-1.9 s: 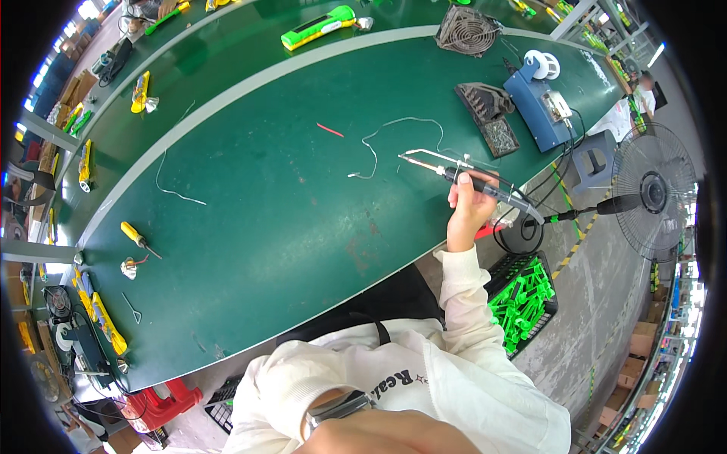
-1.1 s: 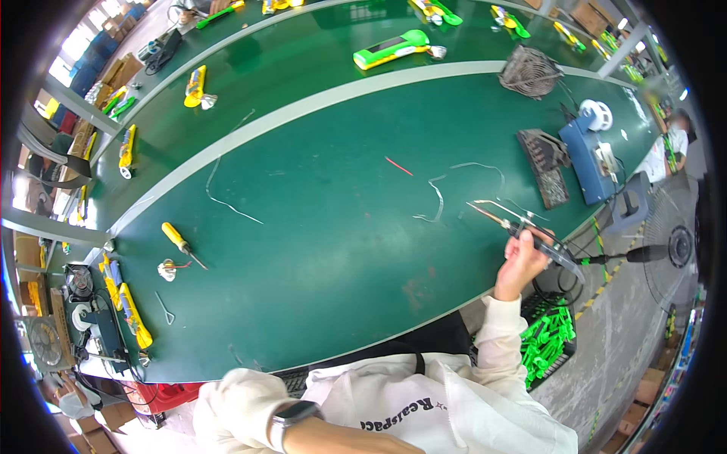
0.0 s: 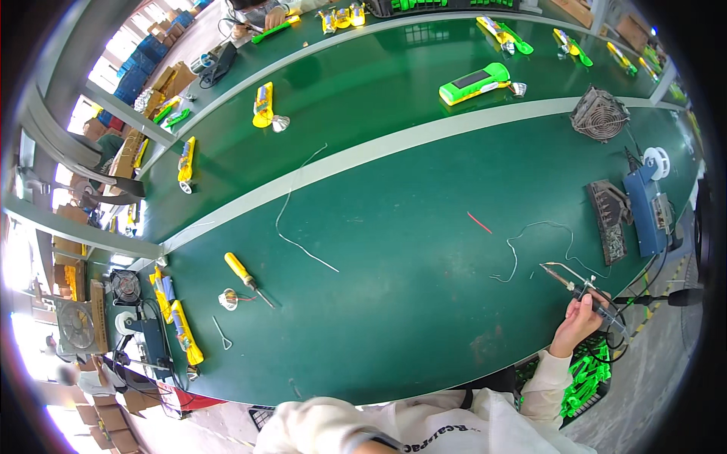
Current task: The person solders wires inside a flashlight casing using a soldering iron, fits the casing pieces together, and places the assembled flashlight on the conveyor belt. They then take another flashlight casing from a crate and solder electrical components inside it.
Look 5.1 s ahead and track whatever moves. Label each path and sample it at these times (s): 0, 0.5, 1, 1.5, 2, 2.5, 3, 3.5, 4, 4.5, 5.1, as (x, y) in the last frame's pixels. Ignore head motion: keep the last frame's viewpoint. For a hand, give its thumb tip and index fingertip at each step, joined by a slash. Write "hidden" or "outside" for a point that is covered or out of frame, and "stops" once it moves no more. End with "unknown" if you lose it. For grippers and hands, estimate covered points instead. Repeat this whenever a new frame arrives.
soldering iron with solder feed tube: (585, 296) (583, 298) (585, 299) (582, 304) (582, 296) (580, 283) (577, 279) (584, 267) (594, 266) (595, 267) (596, 274)
yellow flashlight casing with battery and wiring: (264, 104) (264, 104) (264, 104) (263, 100) (282, 134) (396, 325) (412, 315) stops
right hand: (588, 295)/(590, 292) (587, 298)/(588, 295) (591, 299)/(592, 296) (587, 301)/(588, 301) (583, 294)/(586, 291) (582, 278)/(584, 276) (580, 274)/(581, 271) (588, 265)/(588, 264) (597, 263)/(595, 263) (599, 269)/(598, 267) (599, 274)/(596, 274)

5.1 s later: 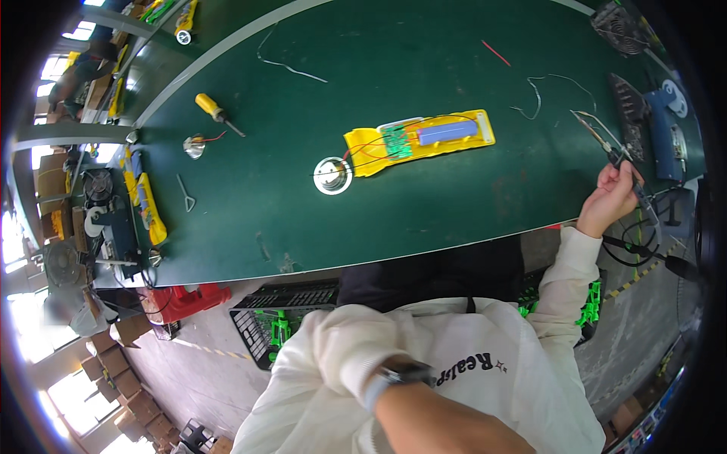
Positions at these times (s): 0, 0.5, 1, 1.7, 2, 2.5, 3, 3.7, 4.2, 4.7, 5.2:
soldering iron with solder feed tube: (621, 161) (619, 160) (622, 163) (639, 120) (666, 125) (676, 133) hidden (659, 87) (625, 117) (586, 142) (577, 160)
green flashlight casing half with black panel: hidden hidden hidden (337, 355) (337, 355) (337, 355) (339, 350) (314, 346) (346, 309) (432, 199) (428, 198)
left hand: outside (382, 169)/(367, 124) (386, 173)/(368, 163) (338, 313)/(336, 313) (359, 322)/(356, 324) (378, 350)/(376, 350) (362, 335)/(357, 341) (337, 361)/(335, 356) (361, 346)/(353, 333) (412, 252)/(417, 237) (455, 225)/(461, 184)
right hand: (626, 162)/(622, 162) (627, 161)/(621, 161) (629, 164)/(621, 170) (649, 127)/(642, 139) (669, 122)/(665, 127) (685, 135)/(680, 137) unknown

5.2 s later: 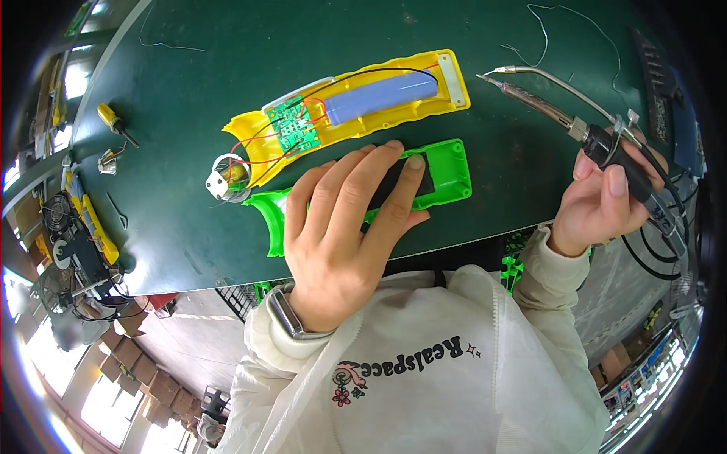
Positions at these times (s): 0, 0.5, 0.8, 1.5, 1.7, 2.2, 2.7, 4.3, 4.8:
soldering iron with solder feed tube: (602, 145) (603, 157) (602, 158) (600, 152) (603, 148) (566, 205) (535, 200) (528, 203) (529, 204)
green flashlight casing half with black panel: (363, 191) (360, 181) (360, 181) (360, 181) (360, 181) (365, 175) stops
left hand: (410, 217)/(415, 164) (244, 207)/(224, 185) (224, 197)/(214, 187) (200, 140)/(194, 134) (219, 135)/(197, 115) (382, 176)/(386, 167) (381, 169)/(381, 165) stops
right hand: (610, 170)/(629, 133) (610, 179)/(629, 141) (612, 182)/(628, 142) (609, 176)/(626, 141) (615, 176)/(621, 135) (585, 230)/(596, 183) (551, 222)/(579, 184) (539, 229)/(577, 190) (541, 227)/(581, 187)

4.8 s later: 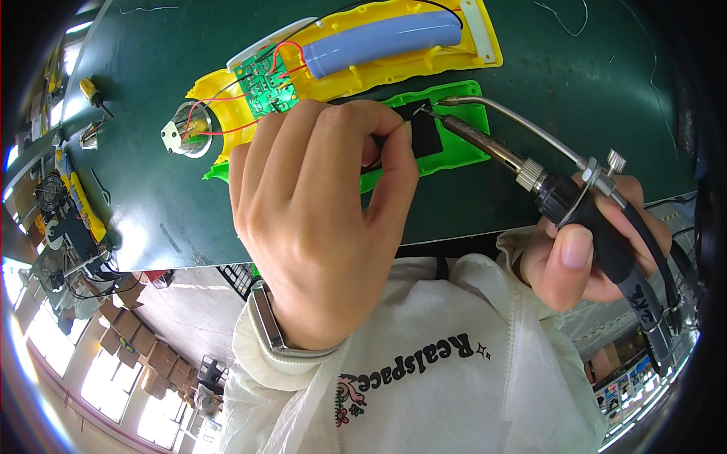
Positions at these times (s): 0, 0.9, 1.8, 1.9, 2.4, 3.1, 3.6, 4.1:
soldering iron with solder feed tube: (561, 199) (563, 203) (562, 212) (562, 212) (563, 217) stops
right hand: (576, 233)/(623, 187) (571, 244)/(615, 189) (563, 267)/(611, 208) (561, 267)/(608, 209) (557, 274)/(607, 218) (550, 278)/(608, 223) (547, 274)/(613, 216) (548, 279)/(616, 220)

